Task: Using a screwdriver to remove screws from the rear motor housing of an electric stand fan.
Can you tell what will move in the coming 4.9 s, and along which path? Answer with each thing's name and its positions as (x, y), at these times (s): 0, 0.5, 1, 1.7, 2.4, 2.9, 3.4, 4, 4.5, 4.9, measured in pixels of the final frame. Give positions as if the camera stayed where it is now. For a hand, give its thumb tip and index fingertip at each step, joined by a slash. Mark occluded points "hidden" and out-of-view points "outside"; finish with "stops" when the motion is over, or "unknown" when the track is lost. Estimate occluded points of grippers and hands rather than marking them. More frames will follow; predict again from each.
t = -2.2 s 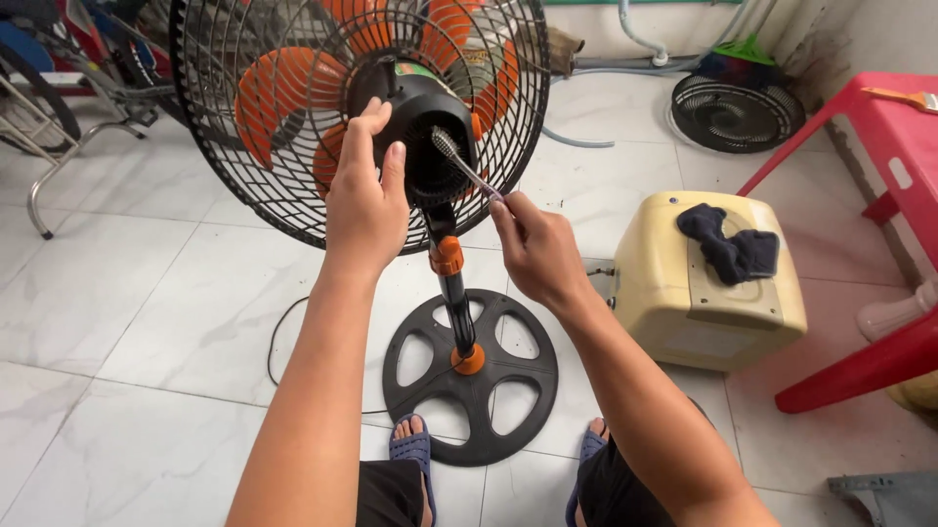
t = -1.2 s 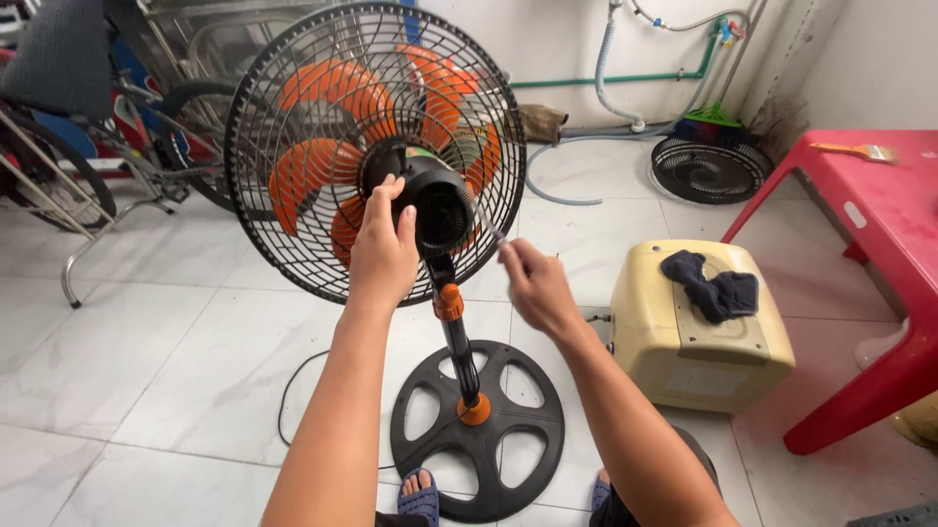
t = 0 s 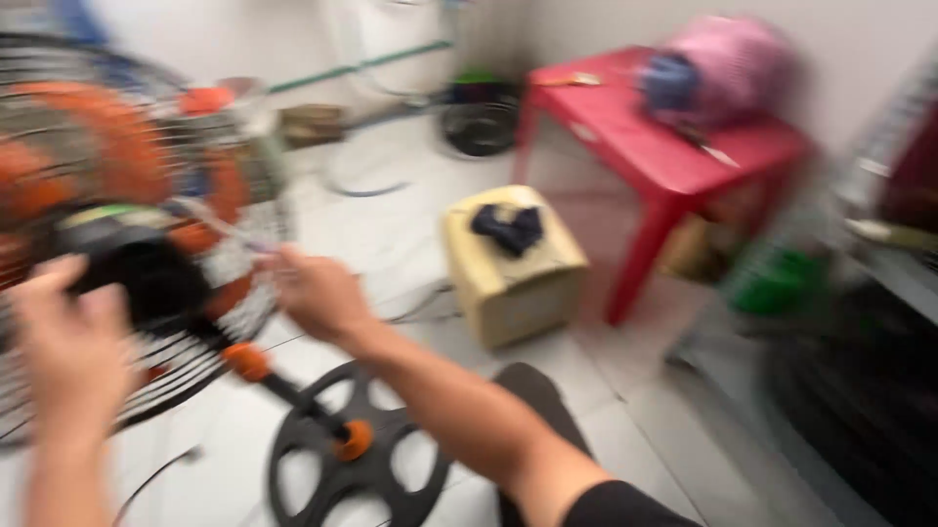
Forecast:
purple-handled toothbrush: (234, 234) (253, 260) (245, 254) (243, 251) (214, 288) (214, 265) (171, 270) (202, 294) (208, 266) (217, 256)
right hand: (271, 275)/(260, 268) (266, 272)/(271, 280) (261, 281)/(259, 281) (262, 278)/(273, 292) (248, 298)/(259, 300) (237, 287)/(251, 299) (213, 298)/(230, 315) (233, 315)/(241, 331) (230, 291)/(231, 308) (242, 292)/(236, 310)

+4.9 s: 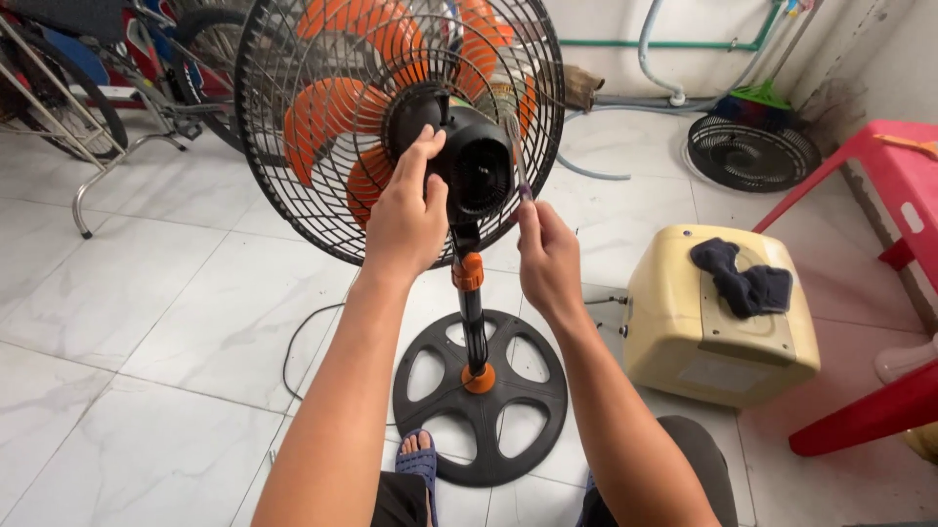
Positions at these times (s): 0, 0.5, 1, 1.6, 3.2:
purple-handled toothbrush: (520, 173) (526, 184) (518, 174) (543, 178) (605, 365)
left hand: (433, 180)/(447, 135) (434, 180)/(445, 140) (434, 182)/(445, 142) (451, 162)/(443, 140) unknown
right hand: (523, 213)/(505, 225) (536, 215)/(524, 231) (530, 204)/(526, 221) (549, 203)/(555, 225) (623, 389)/(608, 383)

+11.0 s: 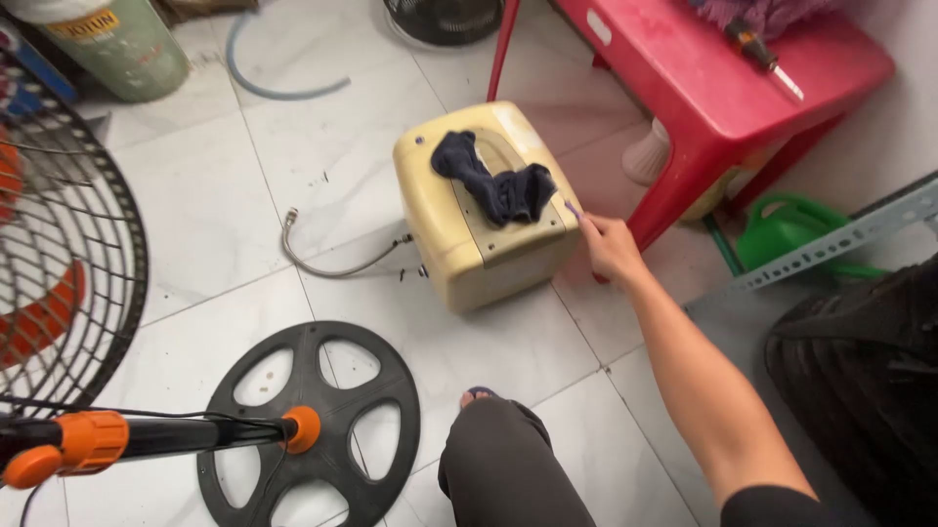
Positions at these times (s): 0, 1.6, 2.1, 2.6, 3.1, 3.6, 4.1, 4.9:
purple-handled toothbrush: (573, 211) (552, 250) (535, 273) (557, 325) (562, 418) (487, 469) (191, 478) outside
dark navy cloth: (494, 184) (505, 190) (506, 194) (496, 203) stops
right hand: (578, 217)/(572, 214) (568, 286)/(558, 259) (547, 305)/(544, 283) (565, 359)/(562, 339) (592, 484)/(554, 454) outside/(503, 522) (230, 508)/(263, 507) outside

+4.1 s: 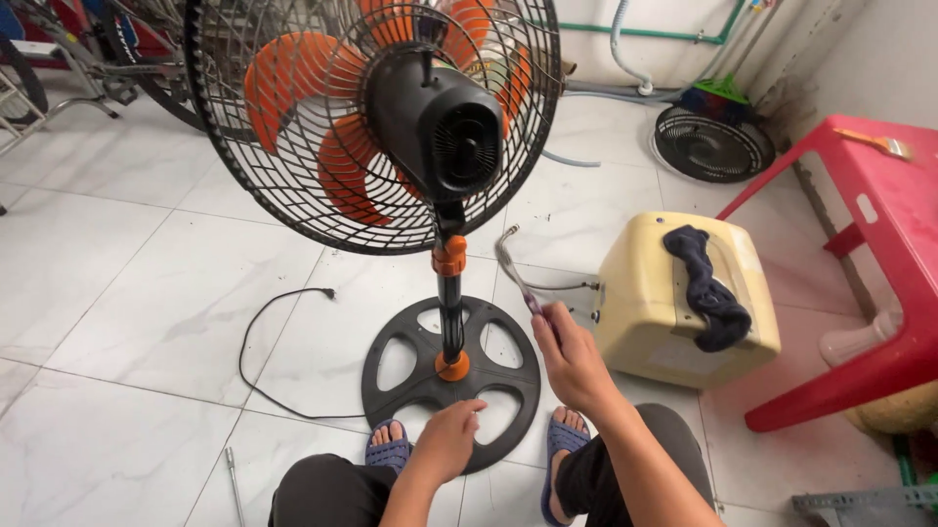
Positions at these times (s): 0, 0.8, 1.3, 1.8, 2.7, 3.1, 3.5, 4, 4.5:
purple-handled toothbrush: (526, 293) (503, 237) (499, 211) (507, 226) (524, 210) (512, 207) (499, 243) (508, 218) (500, 229)
left hand: (473, 413)/(485, 407) (474, 410)/(481, 408) (498, 498)/(504, 501) (479, 490)/(487, 492) (483, 483)/(490, 486) (483, 484)/(490, 486) (485, 483)/(491, 486) (463, 362)/(473, 372) (466, 84)/(448, 119)
right hand: (539, 319)/(541, 335) (515, 270)/(513, 287) (512, 249)/(513, 278) (521, 259)/(524, 290) (540, 242)/(548, 276) (536, 240)/(544, 258) (516, 271)/(524, 290) (523, 259)/(522, 280) (516, 263)/(510, 282)

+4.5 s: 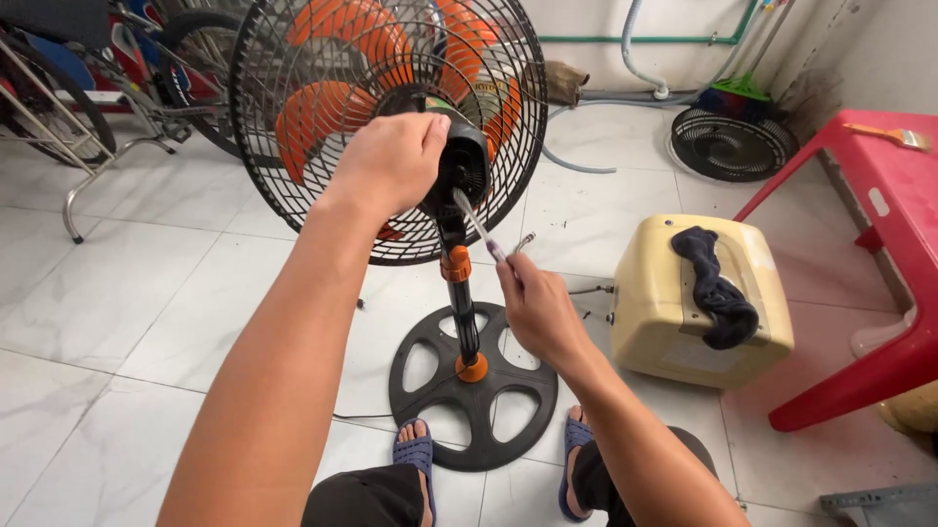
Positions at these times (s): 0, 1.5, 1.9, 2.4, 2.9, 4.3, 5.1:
purple-handled toothbrush: (487, 239) (474, 234) (476, 229) (474, 221) (463, 224) (463, 224) (449, 217)
left hand: (445, 123)/(436, 150) (426, 126)/(428, 122) (440, 130)/(436, 127) (450, 134)/(448, 133) (445, 132)/(445, 130) (441, 128)/(440, 129) (437, 121)/(436, 132)
right hand: (501, 268)/(499, 284) (491, 271)/(479, 260) (492, 266)/(491, 275) (487, 257)/(484, 269) (479, 254)/(474, 261) (467, 254)/(452, 265) (462, 249)/(450, 266)

